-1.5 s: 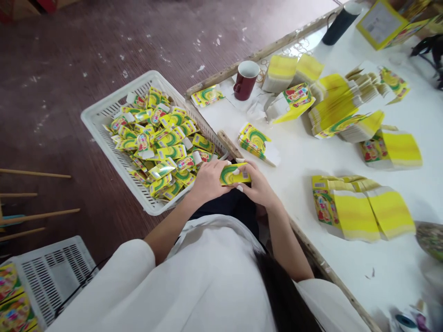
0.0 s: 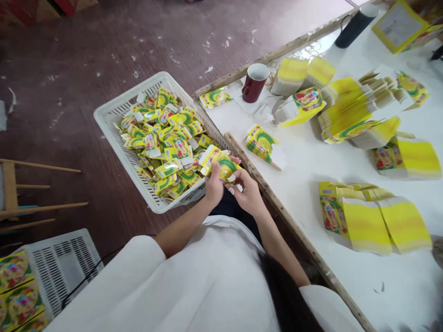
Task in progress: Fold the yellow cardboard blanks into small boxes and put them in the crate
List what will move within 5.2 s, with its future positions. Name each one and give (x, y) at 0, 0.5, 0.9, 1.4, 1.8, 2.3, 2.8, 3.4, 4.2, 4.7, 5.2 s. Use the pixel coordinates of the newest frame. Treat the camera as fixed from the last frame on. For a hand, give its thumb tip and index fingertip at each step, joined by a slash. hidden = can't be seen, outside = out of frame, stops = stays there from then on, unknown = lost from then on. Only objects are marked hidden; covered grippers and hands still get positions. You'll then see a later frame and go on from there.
yellow cardboard box: (221, 165) (224, 165) (239, 167) (243, 181) (241, 174) (239, 174) hidden hidden hidden hidden hidden
yellow cardboard box: (264, 145) (264, 145) (264, 145) (264, 145) (264, 145) (264, 145) (263, 143) (263, 143) (239, 153) (238, 171) (239, 173)
left hand: (215, 159)/(230, 157) (218, 161)/(227, 162) (222, 165)/(217, 146) (245, 193)/(244, 173) (237, 186)/(236, 165) (238, 186)/(235, 168) (209, 154)/(200, 155) (176, 142)/(161, 123) (241, 167)/(229, 154) (239, 181)/(238, 163) (236, 185)/(239, 164)
right hand: (225, 184)/(233, 182) (224, 182)/(235, 173) (257, 170)/(251, 171) (242, 172)/(239, 160) (246, 173)/(242, 159) (238, 185)/(239, 178) (268, 152)/(271, 147) (266, 161)/(268, 155) (241, 172)/(246, 152) (234, 177)/(231, 160) (235, 185)/(235, 170)

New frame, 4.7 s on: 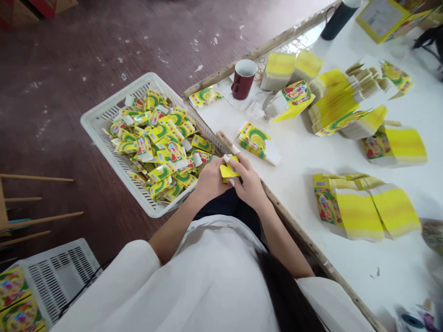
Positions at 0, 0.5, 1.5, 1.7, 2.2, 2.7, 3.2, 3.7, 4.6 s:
yellow cardboard box: (258, 141) (258, 141) (243, 143) (214, 165) (224, 166) (236, 172) (234, 176) (231, 176) (166, 153)
left hand: (234, 179)/(232, 161) (231, 184)/(232, 163) (214, 163)/(216, 153) (207, 153)/(219, 154) (215, 158)/(215, 152) (239, 185)/(232, 162) (234, 188)/(234, 161) (234, 187)/(230, 168) (210, 162)/(189, 143)
right hand: (228, 176)/(224, 159) (229, 184)/(229, 169) (246, 158)/(259, 153) (219, 183)/(230, 173) (238, 170)/(240, 170) (243, 168)/(256, 146) (229, 180)/(224, 164) (234, 182)/(227, 171) (256, 145)/(264, 143)

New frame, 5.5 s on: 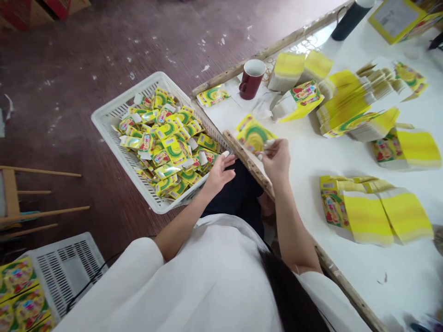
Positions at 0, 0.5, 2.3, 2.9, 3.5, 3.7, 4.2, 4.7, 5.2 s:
yellow cardboard box: (255, 136) (220, 161) (240, 175) (240, 171) (176, 152) stops
yellow cardboard box: hidden (263, 141) (263, 141) (263, 141) (260, 138) (260, 139) (213, 164) (225, 167) (233, 165)
left hand: (234, 170)/(231, 156) (222, 154)/(222, 157) (240, 183)/(237, 157) (242, 183)/(237, 165) (197, 147)/(202, 153) (218, 155)/(216, 158) (200, 151)/(214, 157) (228, 160)/(222, 163) (233, 179)/(229, 157)
right hand: (253, 153)/(265, 148) (219, 184)/(233, 171) (241, 172)/(234, 160) (237, 181)/(239, 170) (263, 149)/(269, 144) (263, 149)/(269, 145) (217, 186)/(228, 176) (234, 170)/(235, 171) (241, 166)/(243, 157)

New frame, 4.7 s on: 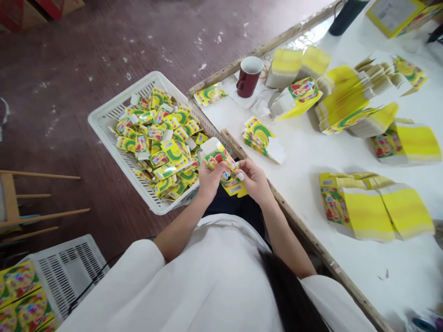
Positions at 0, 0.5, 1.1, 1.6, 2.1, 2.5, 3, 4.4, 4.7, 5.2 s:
yellow cardboard box: (224, 167) (232, 164) (237, 175) (229, 168) (228, 160) hidden hidden hidden hidden hidden
yellow cardboard box: (262, 138) (262, 138) (262, 138) (262, 138) (262, 138) (260, 135) (256, 134) (242, 174) (245, 184) (234, 195)
left hand: (227, 159)/(221, 162) (233, 178)/(228, 156) (237, 183)/(241, 163) (233, 179)/(227, 160) (230, 170)/(217, 150) (203, 153)/(200, 157) (221, 161)/(220, 154) (238, 185)/(231, 162) (237, 191)/(237, 175) (229, 199)/(228, 180)
right hand: (233, 169)/(234, 171) (240, 166)/(241, 156) (241, 162)/(233, 153) (231, 176)/(228, 157) (230, 172)/(241, 148) (260, 145)/(269, 145) (255, 153)/(265, 149) (241, 167)/(242, 157) (236, 178)/(236, 161) (232, 200)/(228, 181)

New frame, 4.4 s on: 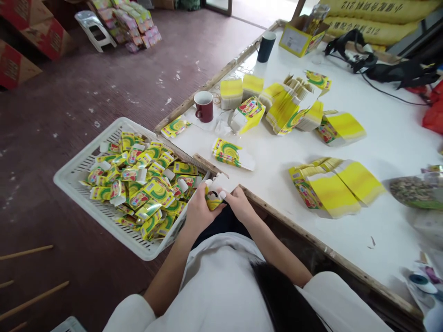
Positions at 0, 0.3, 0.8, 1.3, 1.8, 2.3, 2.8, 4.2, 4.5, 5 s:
yellow cardboard box: (217, 194) (222, 201) (217, 215) (216, 225) (152, 198) hidden hidden hidden hidden hidden
yellow cardboard box: (231, 154) (231, 154) (231, 154) (231, 154) (231, 154) (229, 153) (228, 153) (214, 170) (200, 194) (199, 207)
small stack of yellow blanks: (231, 156) (231, 156) (231, 156) (231, 156) (231, 156) (231, 156) (231, 156) (231, 156) (230, 154) (236, 164)
left hand: (221, 203)/(208, 183) (221, 208)/(217, 194) (217, 219)/(210, 201) (220, 226)/(211, 206) (164, 197)/(137, 187) (171, 188)/(155, 180) (146, 163)/(131, 158) (209, 195)/(203, 178) (185, 185)/(193, 179) (175, 203)/(194, 188)
right hand: (215, 187)/(216, 176) (214, 198)/(212, 181) (219, 219)/(209, 202) (220, 223)/(213, 208) (236, 165)/(236, 159) (236, 161)/(239, 157) (238, 164)/(239, 156) (228, 178)/(228, 174) (226, 168)/(233, 155) (237, 173)/(235, 157)

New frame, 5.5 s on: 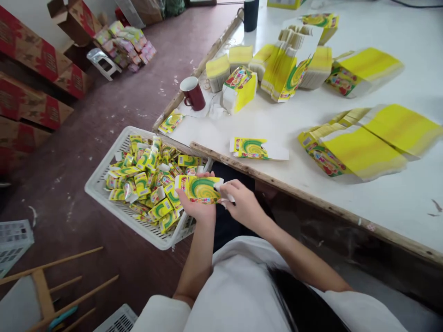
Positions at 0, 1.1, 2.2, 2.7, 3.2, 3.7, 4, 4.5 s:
yellow cardboard box: (201, 189) (206, 194) (227, 196) (227, 196) (223, 198) (218, 195) (179, 184) hidden
left hand: (171, 187)/(195, 177) (197, 187)/(211, 185) (236, 210)/(221, 186) (234, 210)/(223, 186) (228, 208)/(219, 189) (226, 204)/(214, 188) (193, 193)/(168, 180) (191, 183)/(193, 178)
right hand: (224, 198)/(218, 193) (218, 211)/(223, 204) (234, 195)/(238, 170) (226, 208)/(218, 184) (232, 208)/(227, 200) (225, 200)/(220, 192) (257, 156)/(259, 148) (258, 154)/(265, 147)

